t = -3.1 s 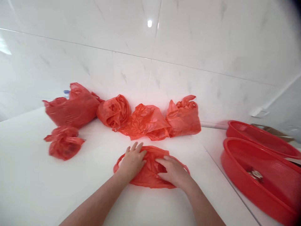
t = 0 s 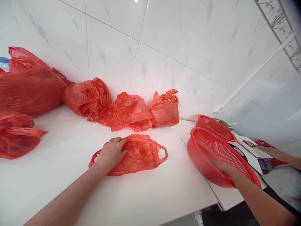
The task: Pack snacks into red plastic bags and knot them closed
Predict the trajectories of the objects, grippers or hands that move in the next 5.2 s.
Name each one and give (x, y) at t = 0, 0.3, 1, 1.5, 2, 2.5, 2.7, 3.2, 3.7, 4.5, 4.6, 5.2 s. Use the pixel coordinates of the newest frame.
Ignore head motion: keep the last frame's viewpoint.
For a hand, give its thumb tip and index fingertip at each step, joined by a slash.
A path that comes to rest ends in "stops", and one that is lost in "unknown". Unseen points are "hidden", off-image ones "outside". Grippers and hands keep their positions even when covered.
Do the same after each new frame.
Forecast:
red plastic bag: (134, 155) (134, 155) (134, 155) (135, 154) (122, 156) (122, 156) (121, 156) (122, 157) (123, 159) (123, 159) (123, 160) (124, 162)
bunch of small snack packets: hidden hidden (220, 167) (187, 146) (130, 144) (129, 147) (129, 149) (131, 149) (133, 152) (133, 152) (133, 152) (132, 156)
left hand: (125, 149)/(127, 144) (125, 149)/(127, 144) (125, 149)/(126, 144) (122, 150)/(124, 141) (111, 143)/(119, 143) (109, 142)/(121, 136) (111, 140)/(121, 136) (111, 140)/(121, 136) (117, 141)/(127, 137) (121, 141)/(127, 137) (125, 141)/(128, 137) (128, 145)/(129, 145)
right hand: (205, 152)/(209, 156) (203, 152)/(205, 158) (208, 161)/(208, 158) (188, 143)/(190, 136) (130, 140)/(130, 135) (135, 144)/(133, 136) (134, 142)/(133, 137) (136, 142)/(135, 138) (138, 140)/(137, 139) (142, 144)/(138, 139) (141, 144)/(137, 138) (137, 146)/(132, 140)

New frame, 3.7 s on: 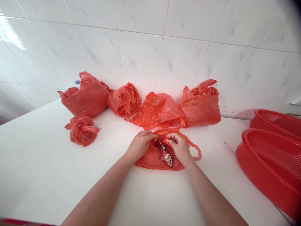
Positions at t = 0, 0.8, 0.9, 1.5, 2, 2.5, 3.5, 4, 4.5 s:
left hand: (148, 139)/(157, 136) (151, 139)/(157, 136) (155, 140)/(158, 136) (158, 144)/(159, 144) (156, 142)/(158, 143) (154, 142)/(157, 141) (151, 142)/(155, 140) (152, 143)/(156, 142) (149, 141)/(156, 142)
right hand: (168, 140)/(167, 139) (172, 144)/(167, 138) (172, 144)/(167, 138) (168, 146)/(161, 139) (164, 145)/(161, 142) (168, 143)/(166, 142) (171, 141)/(168, 136) (170, 141)/(166, 142) (170, 140)/(166, 140)

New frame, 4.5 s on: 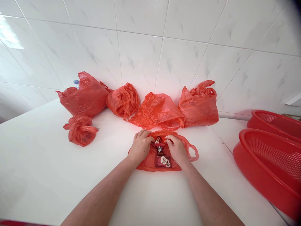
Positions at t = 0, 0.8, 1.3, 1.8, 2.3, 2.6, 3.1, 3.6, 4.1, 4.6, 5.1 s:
red plastic bag: (153, 158) (153, 159) (153, 160) (163, 158) (170, 160) stops
left hand: (148, 141)/(155, 141) (152, 146)/(151, 140) (150, 143)/(151, 143) (164, 164)/(158, 153) (158, 160)/(159, 153) (163, 155)/(164, 145) (160, 149)/(161, 150) (155, 143)/(157, 143) (149, 141)/(154, 137) stops
right hand: (169, 140)/(164, 140) (164, 142)/(166, 147) (166, 139)/(169, 145) (168, 138)/(170, 142) (174, 134)/(174, 139) (170, 136)/(170, 141) (167, 137)/(166, 144) (167, 142)/(167, 145) (174, 149)/(172, 150) (171, 152)/(172, 153) (170, 151)/(170, 149)

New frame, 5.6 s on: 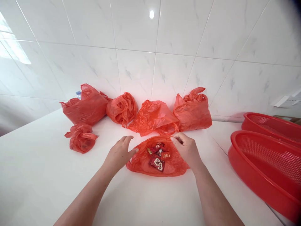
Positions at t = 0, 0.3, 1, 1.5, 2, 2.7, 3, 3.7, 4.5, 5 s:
red plastic bag: (160, 157) (160, 157) (162, 150) (150, 161) (145, 166) (150, 156) (145, 157) (145, 163) (147, 162) (148, 162)
bunch of small snack packets: (159, 156) (159, 156) hidden hidden (137, 162) hidden hidden hidden hidden hidden
left hand: (135, 148)/(134, 139) (131, 161)/(126, 148) (113, 98)/(111, 88) (95, 119)/(93, 100) unknown
right hand: (172, 139)/(174, 143) (184, 141)/(188, 137) (222, 119)/(219, 123) (208, 130)/(200, 118) (157, 161)/(163, 133) (159, 130)/(157, 138) (150, 137)/(146, 137) (138, 147)/(139, 135) (152, 135)/(142, 149) (144, 145)/(145, 145)

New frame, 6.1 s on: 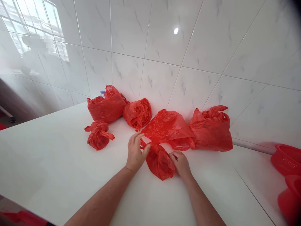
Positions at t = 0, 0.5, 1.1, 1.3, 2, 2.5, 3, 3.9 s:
red plastic bag: (160, 161) (130, 153) (112, 147) stops
red plastic bag: (169, 129) (169, 129) (171, 127) (170, 128) (168, 126) (168, 131) (174, 137) (175, 143)
left hand: (148, 145)/(145, 136) (127, 149)/(132, 149) (161, 148)/(165, 142) (168, 146)/(166, 139) (165, 141)/(162, 137) (162, 140)/(160, 135) (161, 140)/(159, 133) (175, 154)/(173, 139)
right hand: (170, 154)/(169, 159) (168, 152)/(166, 148) (172, 146)/(173, 138) (172, 145)/(171, 141) (171, 144)/(173, 135) (180, 152)/(179, 151) (196, 168)/(192, 165) (195, 162)/(194, 166)

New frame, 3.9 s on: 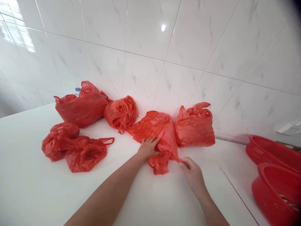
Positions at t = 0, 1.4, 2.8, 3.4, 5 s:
red plastic bag: (161, 143) (164, 151) (181, 162) (185, 161) (182, 179)
left hand: (161, 154)/(160, 138) (154, 143)/(154, 145) (170, 165)/(170, 149) (158, 161)/(162, 163) outside
right hand: (180, 162)/(180, 166) (160, 167)/(166, 153) (195, 157)/(192, 155) (207, 164)/(207, 161) unknown

